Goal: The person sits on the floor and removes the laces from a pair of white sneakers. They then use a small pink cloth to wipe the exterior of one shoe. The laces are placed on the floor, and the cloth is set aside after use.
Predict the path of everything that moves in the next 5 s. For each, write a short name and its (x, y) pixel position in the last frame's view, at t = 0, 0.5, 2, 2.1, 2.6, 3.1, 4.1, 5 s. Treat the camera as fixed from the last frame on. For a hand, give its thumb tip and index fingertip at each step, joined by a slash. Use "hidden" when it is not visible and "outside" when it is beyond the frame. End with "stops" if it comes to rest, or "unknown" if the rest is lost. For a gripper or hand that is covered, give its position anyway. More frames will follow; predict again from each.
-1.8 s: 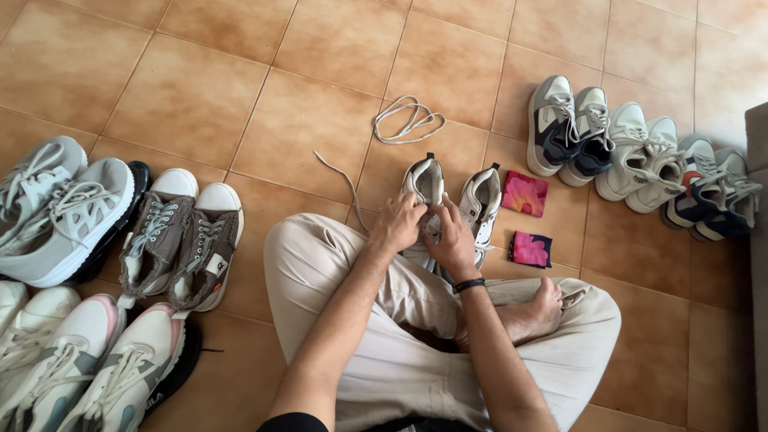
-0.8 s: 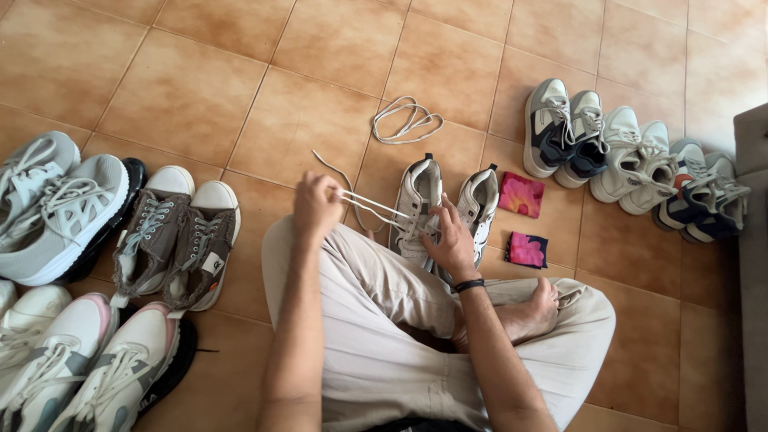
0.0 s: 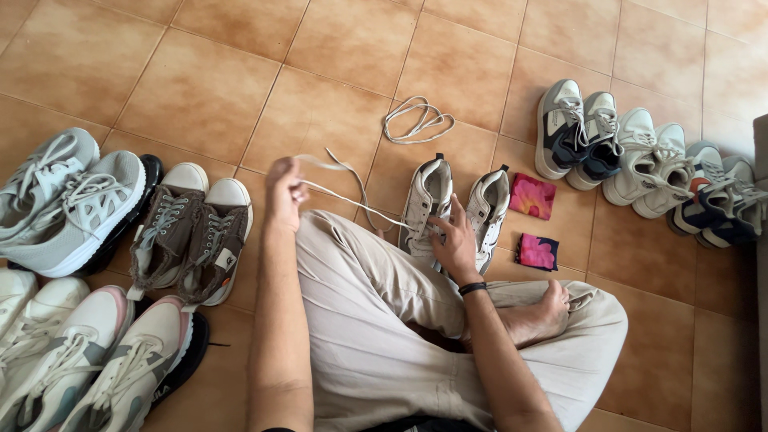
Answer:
white shoelace: (360, 205) (358, 215) (366, 215) (367, 215) (426, 229) (426, 231) (440, 236) (449, 230)
left hand: (295, 163)/(295, 163) (266, 185)/(232, 179) (410, 215)/(423, 212) stops
right hand: (433, 235)/(431, 218) (427, 236)/(425, 218) (428, 237)/(436, 229) (421, 232)/(431, 225) (455, 241)/(451, 243) (453, 234)/(450, 233) (471, 246)/(467, 245) (532, 240)/(526, 244)

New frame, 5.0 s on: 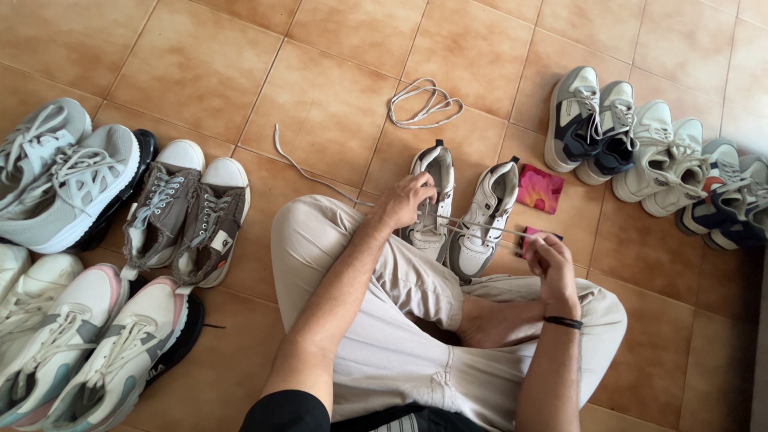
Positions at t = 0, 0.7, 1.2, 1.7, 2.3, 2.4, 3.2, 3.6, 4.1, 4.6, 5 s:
white shoelace: (454, 223) (470, 229) (481, 234) (443, 225) (370, 204) (369, 204) (426, 216) (427, 220) (419, 218) (435, 221) (434, 223)
left hand: (412, 202)/(429, 201) (413, 201)/(429, 202) (419, 191)/(435, 172) (429, 220)/(424, 213) (426, 222)/(429, 219) (427, 222)/(430, 218) (416, 220)/(410, 217) (428, 220)/(428, 210) (404, 213)/(406, 215) (441, 226)/(426, 217) (438, 227)/(426, 217)
right hand: (539, 239)/(531, 242) (583, 240)/(575, 240) (712, 274)/(688, 281) (566, 233)/(605, 207) (439, 225)/(446, 193) (442, 225)/(447, 195) (438, 226)/(435, 216) (438, 225)/(436, 214) (445, 224)/(442, 216) stops

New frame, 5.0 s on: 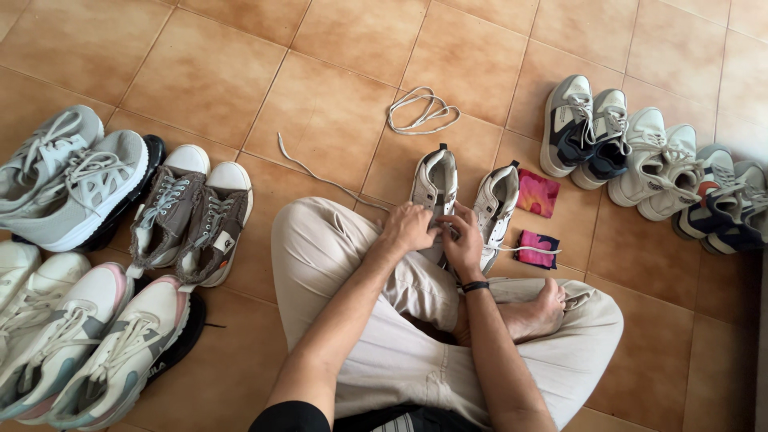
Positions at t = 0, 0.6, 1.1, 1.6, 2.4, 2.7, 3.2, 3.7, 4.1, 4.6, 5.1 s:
white shoelace: (432, 227) (419, 224) (432, 224) (433, 220) (387, 210) (384, 207) (393, 219) (366, 203) (366, 205) (366, 209) (338, 185)
left hand: (436, 231)/(424, 222) (407, 216)/(402, 215) (435, 222)/(427, 213) (426, 223)/(429, 215) (354, 196)/(352, 195) (348, 185)/(348, 188) (401, 200)/(389, 193) (423, 221)/(421, 213) (419, 220)/(419, 218) (356, 191)/(359, 190) (395, 196)/(417, 181)

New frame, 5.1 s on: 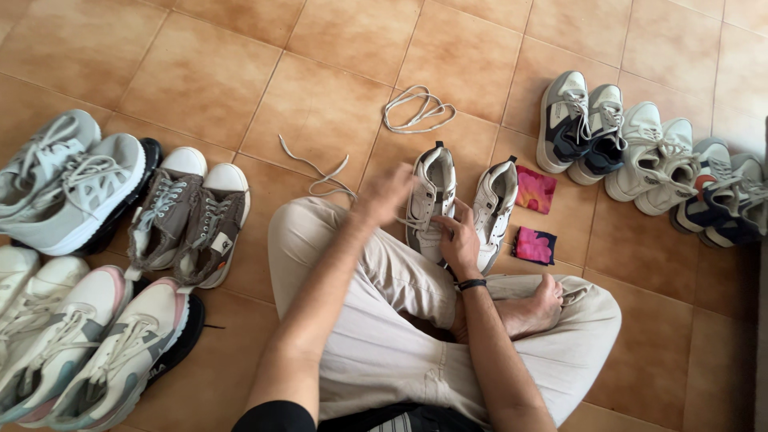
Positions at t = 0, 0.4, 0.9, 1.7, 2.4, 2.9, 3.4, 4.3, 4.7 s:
white shoelace: (334, 187) (334, 187) (339, 188) (362, 201) (356, 198) (359, 198) (434, 226) (443, 227) (464, 231)
left hand: (393, 197)/(414, 182) (420, 206)/(432, 200) (418, 205)/(428, 203) (417, 204)/(428, 202) (415, 207)/(427, 204) (415, 207)/(428, 203) (413, 206)/(426, 202) (415, 206)/(426, 200) (413, 206)/(430, 197)
right hand: (444, 229)/(434, 219) (442, 230)/(433, 220) (436, 226)/(434, 222) (469, 229)/(474, 224) (436, 226)/(433, 220) (437, 227)/(435, 224) (499, 225)/(497, 220) (524, 230)/(522, 227) (639, 232)/(645, 232)

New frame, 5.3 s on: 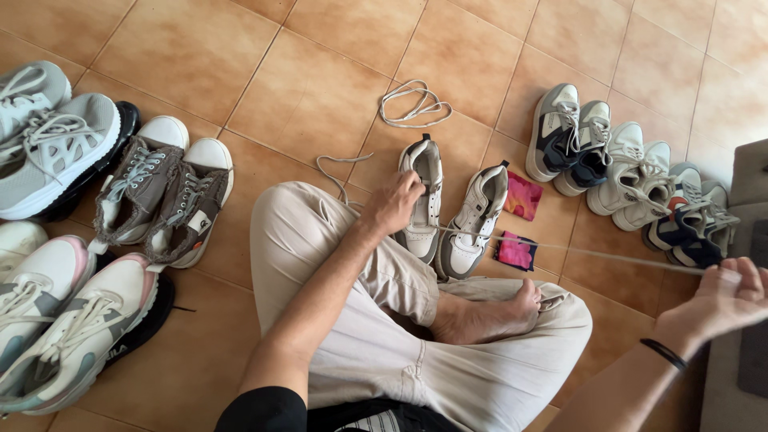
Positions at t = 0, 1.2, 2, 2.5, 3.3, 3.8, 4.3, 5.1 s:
white shoelace: (462, 233) (418, 219) stops
left hand: (410, 198)/(419, 190) (406, 219)/(410, 212) (409, 223)/(416, 211) (412, 222)/(413, 215) (408, 226)/(413, 215) (403, 220)/(409, 210) (407, 225)/(414, 214) (415, 222)/(410, 218)
right hand: (727, 272)/(753, 269) (423, 217)/(440, 190) (429, 220)/(443, 197) (426, 219)/(441, 200) (425, 222)/(433, 206) stops

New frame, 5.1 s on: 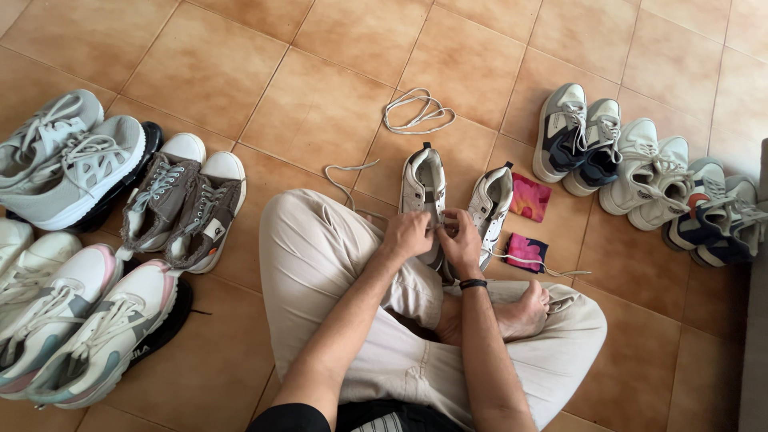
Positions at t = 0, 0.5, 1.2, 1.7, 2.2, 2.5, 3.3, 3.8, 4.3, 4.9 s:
white shoelace: (434, 229) (435, 228) (430, 225) (424, 222) (426, 223) (424, 225) (413, 219) (387, 218) (413, 215) (386, 207)
left hand: (431, 229)/(426, 225) (431, 216)/(424, 221) (427, 212)/(424, 221) (424, 203)/(421, 212) (424, 206)/(417, 208) (429, 211)/(427, 205) (399, 199)/(393, 195) (428, 223)/(433, 216) (400, 213)/(403, 198) (356, 193)/(354, 180)

